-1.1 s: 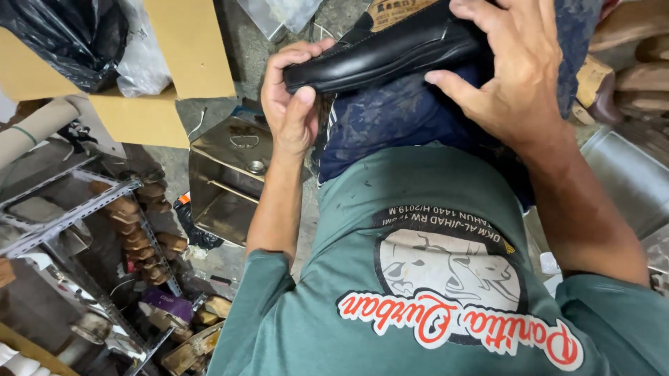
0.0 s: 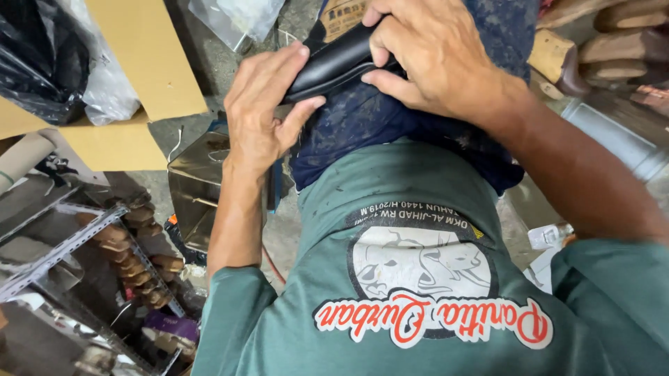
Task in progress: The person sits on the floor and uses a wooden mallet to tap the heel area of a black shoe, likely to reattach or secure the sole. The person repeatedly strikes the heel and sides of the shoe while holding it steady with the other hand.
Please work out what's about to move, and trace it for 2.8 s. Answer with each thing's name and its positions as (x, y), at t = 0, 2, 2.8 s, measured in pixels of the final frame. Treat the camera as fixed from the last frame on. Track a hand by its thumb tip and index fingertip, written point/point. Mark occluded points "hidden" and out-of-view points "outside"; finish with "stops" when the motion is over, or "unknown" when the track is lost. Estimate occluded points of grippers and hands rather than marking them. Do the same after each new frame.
black shoe on a wooden last: (353, 50) (372, 45) (368, 38)
left hand: (324, 99)/(304, 54) (352, 90)/(325, 41) (372, 77)/(348, 21)
right hand: (368, 74)/(389, 57) (384, 67)/(402, 29) (378, 68)/(396, 38)

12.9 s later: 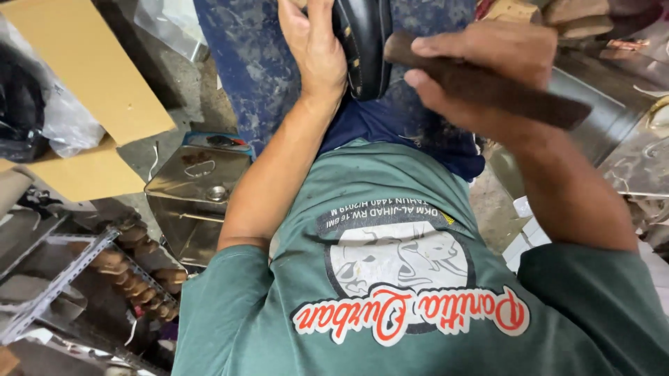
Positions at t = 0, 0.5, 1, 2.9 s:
black shoe on a wooden last: hidden (351, 13) (350, 11) (355, 30)
dark brown mallet: (483, 79) (489, 50) (499, 1) outside
right hand: (409, 73)/(417, 49) (408, 42)/(421, 22) (404, 36)/(402, 8) (433, 4)/outside

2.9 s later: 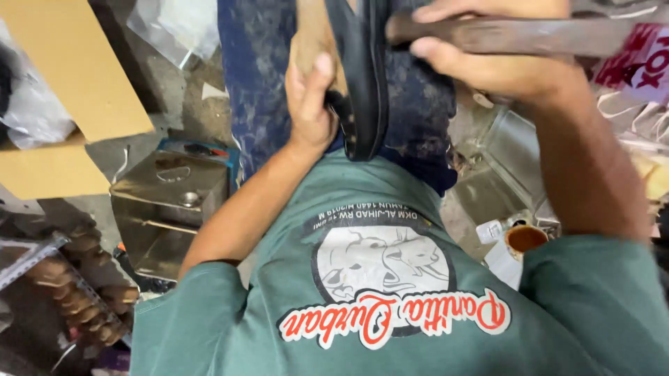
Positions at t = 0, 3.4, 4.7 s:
black shoe on a wooden last: (353, 57) (350, 85) (356, 64)
dark brown mallet: (507, 37) (453, 101) outside
left hand: (327, 50)/(317, 15) (334, 39)/(319, 1) (344, 41)/(329, 13)
right hand: (420, 42)/(422, 20) (399, 79)/(409, 62) (405, 19)/(419, 8)

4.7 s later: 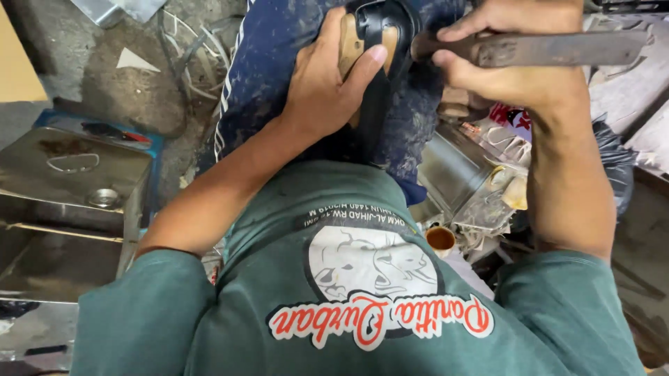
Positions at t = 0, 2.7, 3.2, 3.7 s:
black shoe on a wooden last: (378, 73) hidden (423, 50) (412, 74)
dark brown mallet: (523, 50) (516, 133) (506, 125) (540, 95)
right hand: (436, 43)/(451, 37) (458, 105)/(470, 90) (457, 91)/(474, 83) (456, 87)/(468, 74)

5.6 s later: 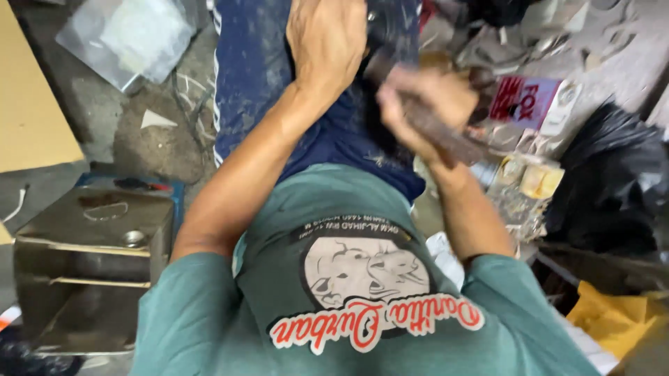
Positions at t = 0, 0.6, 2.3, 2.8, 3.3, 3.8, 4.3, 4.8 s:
black shoe on a wooden last: hidden (353, 29) hidden hidden (345, 65) (342, 58) (342, 66) (336, 100)
dark brown mallet: (423, 113) (462, 127) (432, 112) (436, 94) (444, 61) (432, 48) (464, 49) (426, 137)
right hand: (395, 76)/(406, 65) (433, 103)/(443, 94) (384, 92)/(397, 89) (387, 91)/(400, 83) (375, 81)/(390, 76) (372, 63)/(385, 54) (409, 54)/(417, 42) (385, 125)/(392, 113)

